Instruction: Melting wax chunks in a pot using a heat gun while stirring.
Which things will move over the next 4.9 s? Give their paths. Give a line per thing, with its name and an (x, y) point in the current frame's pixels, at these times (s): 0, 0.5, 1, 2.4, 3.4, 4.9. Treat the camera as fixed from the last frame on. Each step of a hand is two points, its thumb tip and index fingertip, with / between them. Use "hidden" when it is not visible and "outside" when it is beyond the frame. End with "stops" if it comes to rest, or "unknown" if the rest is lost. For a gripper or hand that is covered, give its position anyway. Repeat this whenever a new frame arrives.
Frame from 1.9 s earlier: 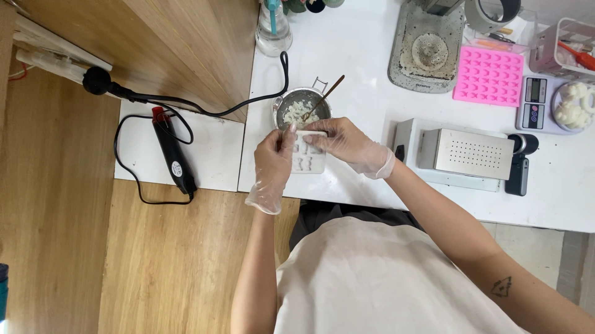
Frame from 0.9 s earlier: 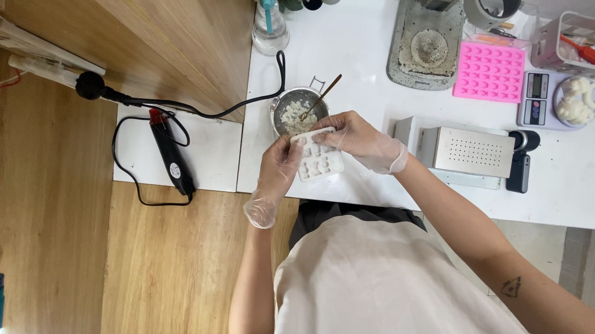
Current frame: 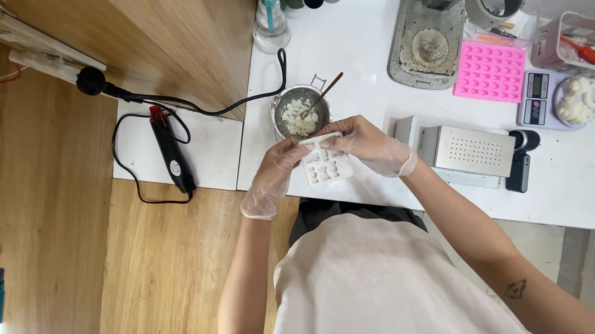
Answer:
white silicone mold: (324, 160) (319, 160) (318, 145) (349, 142) (506, 127) (389, 97)
left hand: (313, 148)/(304, 150) (312, 146)/(301, 149) (309, 128)/(304, 135) (346, 150)/(324, 129) (483, 130)/(478, 108) (335, 103)/(331, 87)
right hand: (320, 148)/(314, 140) (317, 147)/(309, 143) (308, 127)/(310, 130) (359, 124)/(347, 115) (539, 122)/(529, 111) (409, 86)/(402, 78)

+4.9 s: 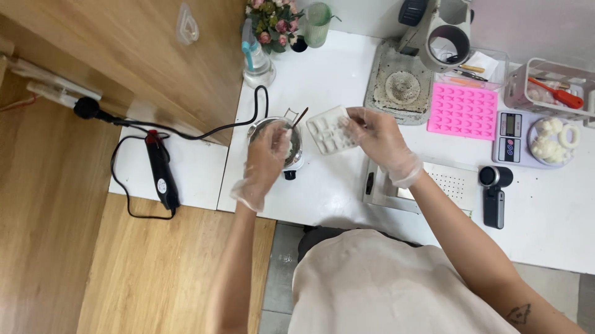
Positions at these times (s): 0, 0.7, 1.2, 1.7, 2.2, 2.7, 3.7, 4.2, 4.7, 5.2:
white silicone mold: (332, 131) (495, 175) (564, 193) (581, 200) (577, 201) (571, 201) outside outside outside (565, 158)
left hand: (286, 136)/(286, 123) (486, 174)/(482, 162) (557, 176)/(543, 175) outside/(576, 180) (592, 168)/(573, 179) (589, 168)/(567, 181) outside outside outside (576, 136)/(556, 143)
right hand: (346, 122)/(343, 115) (507, 185)/(491, 166) (558, 187)/(545, 175) (568, 190)/(555, 177) (557, 190)/(553, 170) (554, 191)/(548, 172) outside outside outside (585, 129)/outside

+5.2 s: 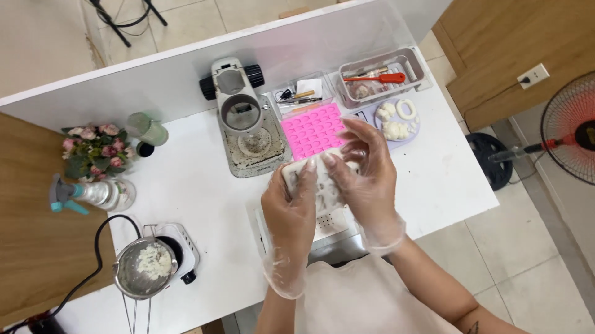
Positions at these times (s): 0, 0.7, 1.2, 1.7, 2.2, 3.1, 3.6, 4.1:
white silicone mold: (321, 183) (209, 250) (159, 270) (158, 267) (143, 275) (160, 279) (144, 290) (148, 290)
left hand: (311, 167)/(310, 173) (198, 237)/(199, 242) (159, 257)/(159, 260) (162, 257)/(156, 258) (131, 271)/(138, 273) (140, 269)/(150, 270) (137, 273)/(148, 276) (144, 274)/(152, 281)
right hand: (319, 154)/(345, 119) (214, 236)/(211, 229) (161, 259)/(161, 250) (160, 255)/(156, 252) (153, 255)/(148, 248) (146, 252)/(153, 261) (127, 273)/(139, 271) (138, 280)/(146, 274)

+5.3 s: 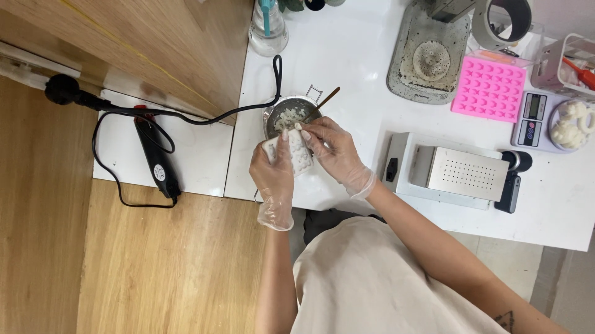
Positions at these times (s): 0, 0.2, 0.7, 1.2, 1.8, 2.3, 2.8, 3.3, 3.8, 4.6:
white silicone mold: (290, 153) (289, 152) (284, 151) (283, 149) (292, 148) (297, 148) (294, 151) (293, 154) (284, 155) (375, 164)
left hand: (288, 135)/(286, 146) (288, 135)/(285, 146) (281, 139)/(280, 153) (277, 136)/(277, 149) (295, 134)/(291, 137) (296, 137)/(294, 137) (295, 138)/(293, 138) (297, 140)/(296, 145) (282, 141)/(282, 147) (363, 143)/(357, 141)
right hand: (305, 131)/(298, 131) (302, 137)/(297, 131) (294, 144)/(299, 124) (299, 133)/(299, 116) (296, 132)/(297, 128) (301, 127)/(307, 128) (311, 138)/(310, 132) (308, 146)/(313, 137) (311, 128)/(308, 123) (382, 161)/(379, 146)

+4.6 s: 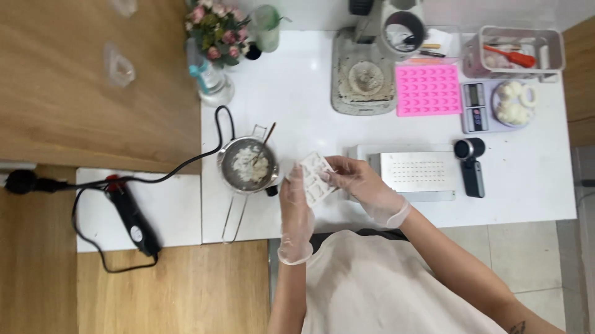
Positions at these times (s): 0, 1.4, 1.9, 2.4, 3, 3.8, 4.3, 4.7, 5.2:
white silicone mold: (312, 179) (393, 175) (386, 175) stops
long gold stirring spoon: (265, 142) (265, 142) (265, 142) (249, 136) (229, 163) (245, 156) (233, 156) (246, 179) (251, 175)
left hand: (296, 164)/(300, 162) (517, 258)/(508, 259) unknown
right hand: (321, 175)/(320, 161) (397, 198)/(409, 138) (360, 181)/(357, 143) (250, 149)/(261, 122) (237, 173)/(231, 166) (250, 154)/(255, 154) (236, 154)/(239, 153) (253, 181)/(255, 178) (259, 174)/(264, 173)

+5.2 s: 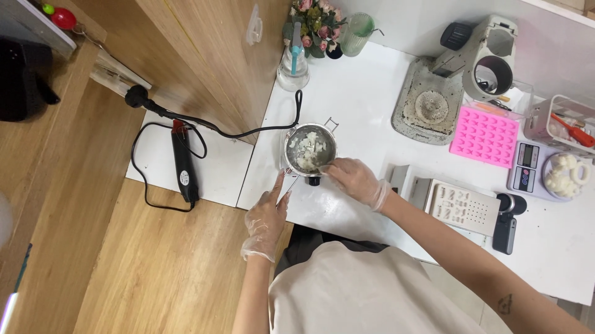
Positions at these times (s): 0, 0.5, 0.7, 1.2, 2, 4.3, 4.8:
long gold stirring spoon: (319, 166) (324, 161) (315, 150) (324, 150) (328, 139) (332, 150) (332, 150)
left hand: (290, 194)/(284, 172) (290, 193)/(284, 171) (290, 192)/(284, 171) (291, 193)/(285, 172) (292, 193)/(286, 171) (271, 165)/(284, 170) (198, 172)/(165, 182)
right hand: (327, 168)/(330, 168) (332, 159)/(333, 159) (321, 149)/(320, 148) (330, 145)/(334, 150) (336, 132)/(337, 137) (348, 145)/(338, 155) (373, 153)/(360, 152)

